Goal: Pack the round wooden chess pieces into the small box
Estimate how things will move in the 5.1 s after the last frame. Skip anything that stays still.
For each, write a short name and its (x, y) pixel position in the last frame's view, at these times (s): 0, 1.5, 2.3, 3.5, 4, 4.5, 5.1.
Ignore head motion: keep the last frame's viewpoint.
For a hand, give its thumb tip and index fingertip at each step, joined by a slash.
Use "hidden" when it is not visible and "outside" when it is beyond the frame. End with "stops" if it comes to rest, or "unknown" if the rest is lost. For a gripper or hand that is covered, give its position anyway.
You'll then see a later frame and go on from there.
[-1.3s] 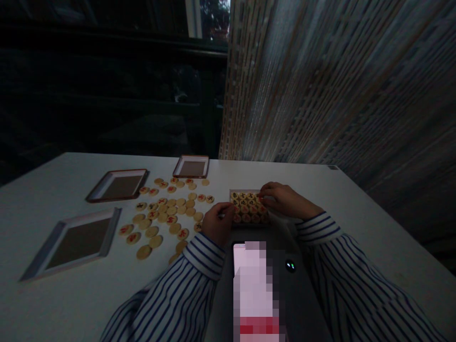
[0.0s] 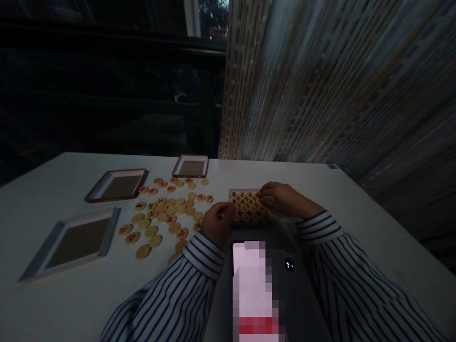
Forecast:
right hand: (263, 201)/(259, 199) (265, 197)/(261, 195) (265, 196)/(259, 193) (264, 192)/(261, 188) (261, 191)/(256, 185) (254, 197)/(246, 188) (249, 208)/(245, 201)

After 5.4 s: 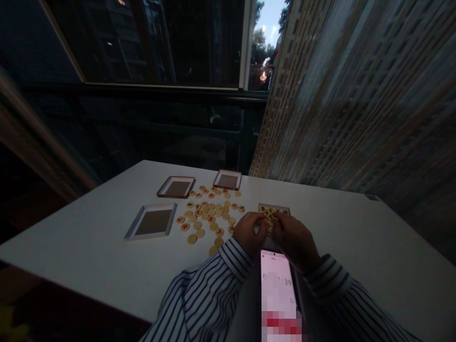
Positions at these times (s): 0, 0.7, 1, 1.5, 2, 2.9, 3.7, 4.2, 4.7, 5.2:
round wooden chess piece with red character: (185, 227) hidden hidden hidden hidden (186, 226) (189, 221) (205, 214) (229, 207) (246, 201)
left hand: (264, 222)/(266, 220) (200, 218)/(201, 216) (183, 225)/(184, 221) (185, 230)/(187, 226) (187, 231)/(187, 227) (186, 229)/(186, 226) (189, 225)/(184, 218) (205, 217)/(202, 210) (228, 209)/(226, 203) (246, 204)/(243, 196)
right hand: (276, 221)/(272, 215) (271, 224)/(268, 219) (257, 220)/(254, 215) (209, 222)/(208, 222) (212, 224)/(211, 226) (213, 224)/(211, 226) (220, 214)/(217, 214) (238, 204)/(234, 203) (248, 206)/(244, 205) (258, 205)/(254, 204)

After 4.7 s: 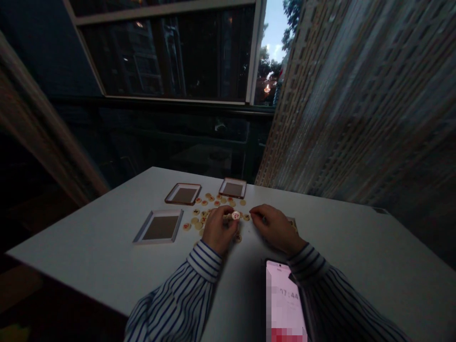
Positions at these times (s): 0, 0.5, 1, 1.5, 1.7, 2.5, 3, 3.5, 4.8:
round wooden chess piece with red character: (236, 216) (252, 210) (263, 210) (271, 219) (272, 221) (270, 218) stops
left hand: (235, 218)/(233, 211) (252, 213)/(250, 205) (263, 212)/(259, 206) (270, 222)/(269, 215) (271, 224)/(270, 216) (273, 223)/(266, 218) (269, 220)/(266, 216) stops
right hand: (254, 215)/(250, 214) (265, 214)/(260, 214) (276, 211)/(271, 209) (275, 215)/(272, 215) (275, 217)/(272, 217) (275, 215)/(271, 215) (275, 217)/(271, 216) (274, 215)/(271, 216) (274, 219)/(267, 214)

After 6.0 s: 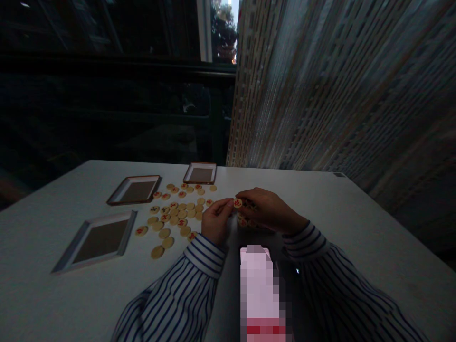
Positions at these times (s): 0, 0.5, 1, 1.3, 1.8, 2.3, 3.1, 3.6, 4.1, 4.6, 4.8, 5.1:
round wooden chess piece with red character: (238, 203) (242, 202) (257, 196) (259, 199) (259, 204) stops
left hand: (233, 202)/(233, 200) (235, 203)/(235, 202) (239, 208)/(238, 207) stops
right hand: (240, 209)/(235, 200) (244, 207)/(241, 198) (259, 201)/(256, 193) (260, 202)/(257, 198) (259, 206)/(257, 202) (261, 207)/(257, 204) (261, 206)/(257, 205) (263, 207)/(258, 205) (263, 207)/(258, 205) (262, 207)/(259, 205) (262, 207)/(258, 205) (264, 200)/(259, 199)

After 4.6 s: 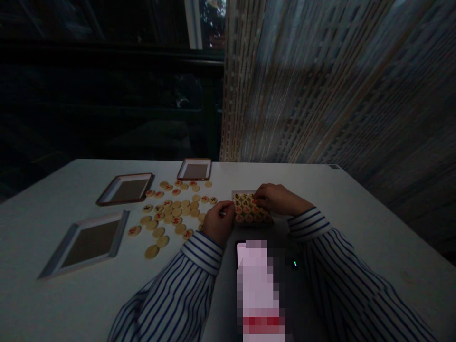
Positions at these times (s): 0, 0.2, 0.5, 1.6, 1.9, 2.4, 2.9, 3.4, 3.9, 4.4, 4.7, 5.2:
left hand: (234, 206)/(234, 205) (235, 206)/(235, 205) (234, 206)/(234, 205) (235, 211)/(236, 204) (234, 212)/(235, 205) (233, 211)/(235, 205) (229, 207)/(229, 203) (219, 211)/(219, 206) (179, 216)/(183, 207) (135, 222)/(143, 218) (132, 229)/(133, 219) (136, 233)/(136, 221)
right hand: (259, 201)/(255, 200) (258, 202)/(254, 200) (260, 195)/(255, 194) (269, 204)/(262, 204) (268, 206)/(260, 204) (269, 207)/(260, 204) (273, 203)/(268, 198) (267, 201)/(260, 197) (227, 208)/(221, 202) (192, 215)/(188, 212) (177, 221)/(175, 221) (170, 228)/(169, 230)

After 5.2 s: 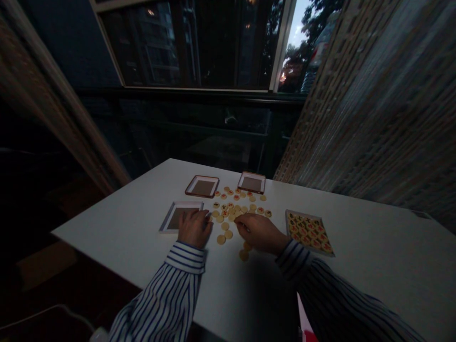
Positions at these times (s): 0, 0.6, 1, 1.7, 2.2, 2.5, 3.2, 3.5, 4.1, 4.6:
round wooden chess piece with red character: hidden hidden (212, 216) (220, 214) (236, 216) (248, 216) (266, 217) (273, 215) (284, 213) (286, 218)
left hand: (209, 222)/(209, 212) (209, 220)/(209, 212) (211, 217)/(209, 207) (221, 218)/(217, 209) (236, 220)/(234, 209) (247, 220)/(246, 210) (266, 221)/(266, 210) (273, 221)/(273, 208) (284, 216)/(285, 204) (287, 222)/(285, 210)
right hand: (240, 225)/(236, 227) (240, 227)/(236, 226) (241, 227)/(236, 226) (250, 222)/(244, 220) (263, 223)/(255, 219) (270, 223)/(261, 218) (286, 226)/(277, 220) (292, 226)/(282, 222) (297, 221)/(289, 221) (295, 220)/(289, 218)

